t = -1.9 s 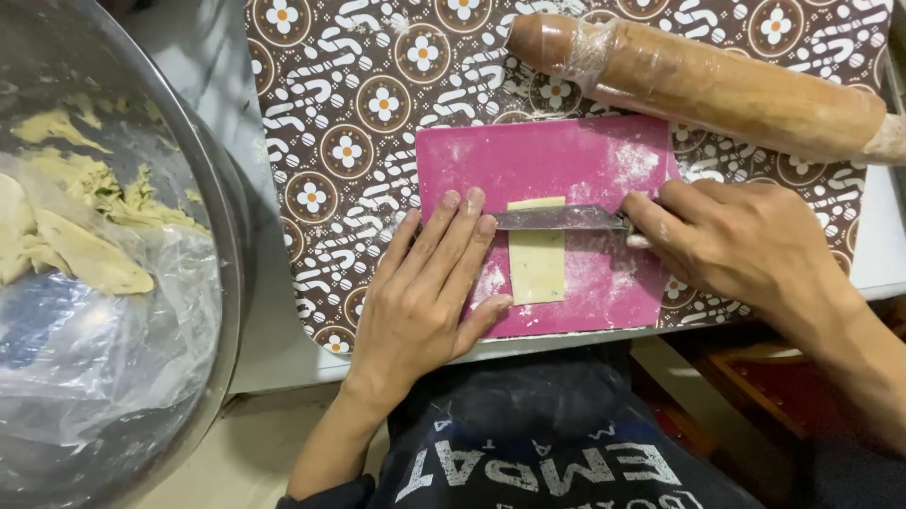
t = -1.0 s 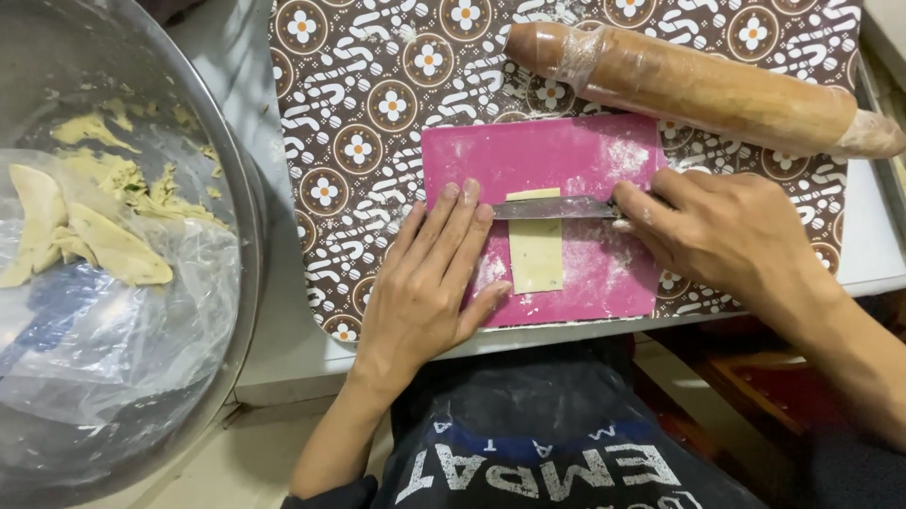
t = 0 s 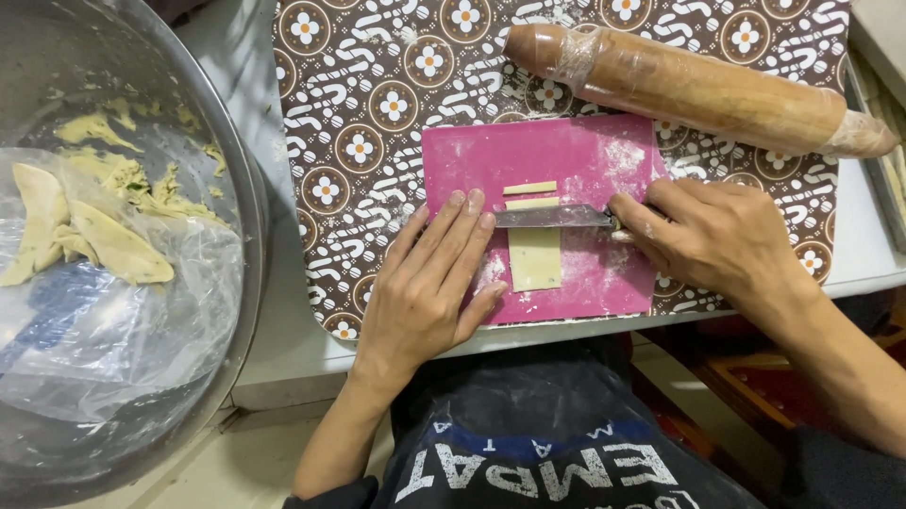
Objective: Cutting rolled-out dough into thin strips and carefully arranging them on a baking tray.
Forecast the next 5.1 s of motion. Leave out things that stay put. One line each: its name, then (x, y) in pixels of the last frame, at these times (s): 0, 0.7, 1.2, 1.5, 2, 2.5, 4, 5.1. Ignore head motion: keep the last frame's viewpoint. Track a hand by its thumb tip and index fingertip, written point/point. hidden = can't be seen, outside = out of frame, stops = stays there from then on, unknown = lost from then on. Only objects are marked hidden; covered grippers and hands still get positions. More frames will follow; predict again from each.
right hand: (629, 220)/(621, 197) (623, 229)/(626, 196) (603, 234)/(616, 193) (616, 221)/(616, 188) (623, 228)/(617, 188) (626, 222)/(616, 185) (619, 232)/(623, 208) (603, 236)/(614, 206)

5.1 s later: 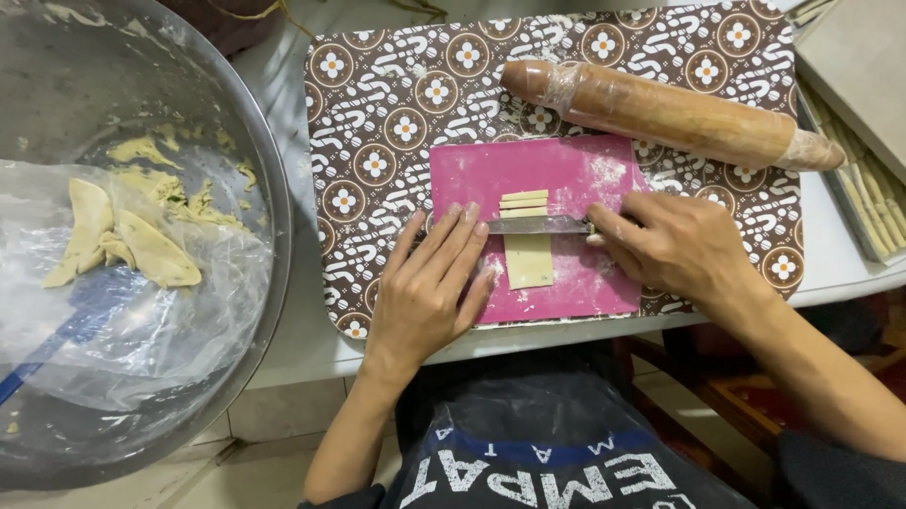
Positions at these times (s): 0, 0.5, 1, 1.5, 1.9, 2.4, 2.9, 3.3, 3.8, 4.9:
kitchen knife with wooden handle: (563, 225) (566, 229) (565, 232) (563, 229) (567, 227) (567, 229) (570, 238) (568, 236) (566, 236) (572, 245)
left hand: (498, 269)/(488, 228) (495, 266)/(489, 231) (490, 269)/(488, 235) (489, 266)/(487, 232) (490, 267)/(490, 234) (492, 267)/(488, 233) (489, 271)/(490, 240) (487, 270)/(489, 239) (487, 267)/(486, 236) (489, 279)/(492, 252)
right hand: (590, 241)/(598, 213) (607, 233)/(603, 216) (605, 236)/(604, 221) (598, 240)/(602, 221) (604, 239)/(599, 210) (606, 240)/(608, 215) (608, 244)/(608, 227) (605, 245)/(606, 225) (607, 250)/(606, 219) (614, 247)/(609, 235)

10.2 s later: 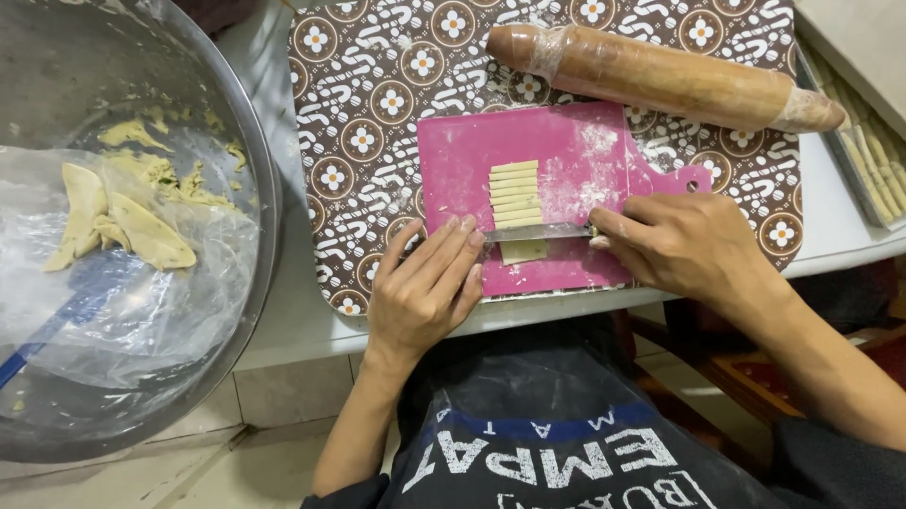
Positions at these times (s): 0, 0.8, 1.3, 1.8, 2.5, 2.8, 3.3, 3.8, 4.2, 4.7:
kitchen knife with wooden handle: (563, 230) (561, 234) (563, 232) (566, 241) (562, 241) (562, 242) (561, 241) (567, 248) stops
left hand: (477, 261)/(482, 234) (481, 265)/(479, 236) (482, 267)/(483, 238) (480, 275)/(484, 250) (478, 269)/(479, 245) (479, 270)/(479, 246) (476, 273)/(480, 249) (480, 282)/(483, 260) stops

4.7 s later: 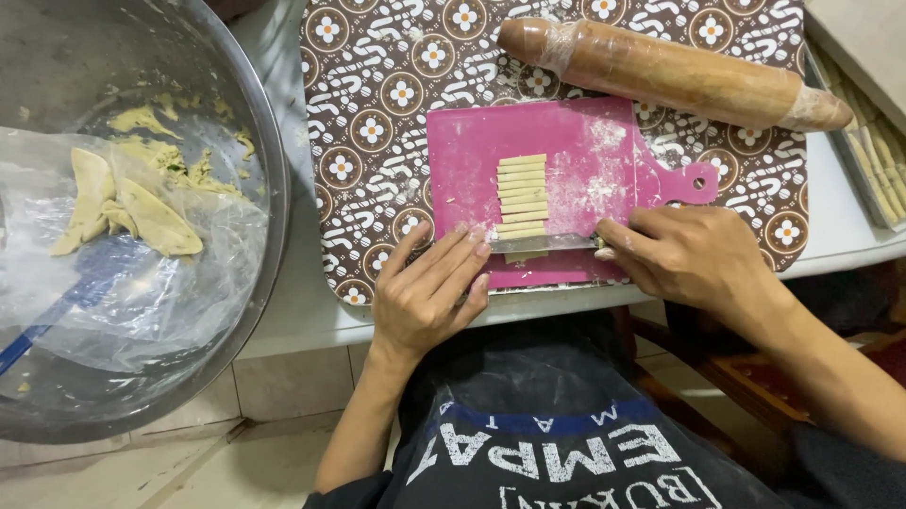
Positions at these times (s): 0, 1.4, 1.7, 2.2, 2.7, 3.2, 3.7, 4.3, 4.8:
kitchen knife with wooden handle: (569, 242) (574, 250) (573, 249) (570, 250) (569, 249) (566, 249) (565, 247) (573, 261) (572, 260)
left hand: (485, 270)/(489, 248) (488, 284)/(493, 261) (486, 281)/(492, 259) (492, 280)/(489, 256) (489, 279)/(489, 255) (486, 279)/(486, 254) (482, 279)/(482, 255) (487, 290)/(489, 265) (486, 287)/(490, 262)
right hand: (611, 243)/(610, 228) (616, 245)/(607, 234) (617, 244)/(611, 236) (614, 252)/(607, 234) (614, 252)/(611, 233) (611, 256)/(606, 232) (608, 255)/(601, 229) (615, 269)/(614, 251) (613, 265)/(612, 250)

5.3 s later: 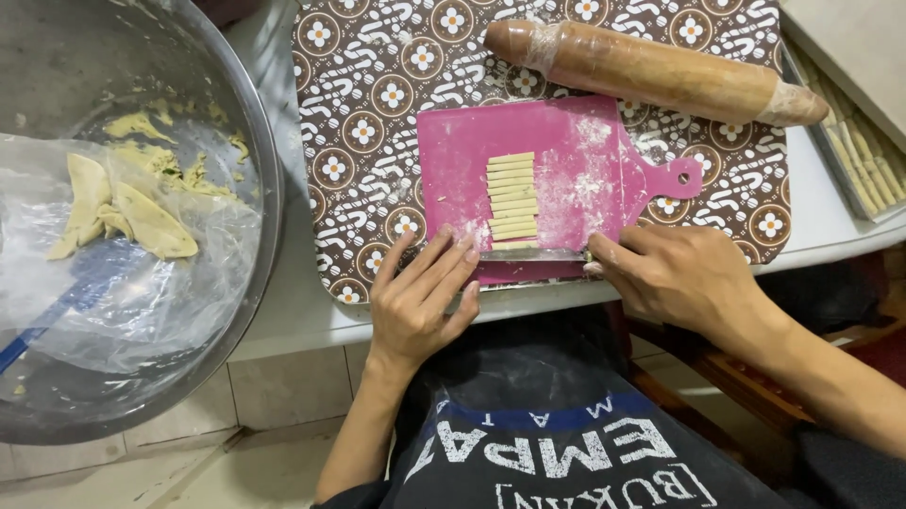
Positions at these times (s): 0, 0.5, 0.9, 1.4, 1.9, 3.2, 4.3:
kitchen knife with wooden handle: (559, 256) (556, 254) (559, 251) (564, 254) (672, 156) (507, 88) (373, 56)
left hand: (477, 277)/(478, 254) (473, 277)/(475, 251) (475, 279)/(473, 253) (485, 277)/(477, 270) (506, 283)/(499, 260) (112, 219)/(113, 210) (162, 250)/(116, 203)
right hand: (603, 261)/(602, 243) (604, 261)/(590, 237) (603, 258)/(606, 237) (612, 255)/(613, 239) (710, 164)/(694, 155) (565, 125)/(557, 83) (441, 81)/(399, 39)

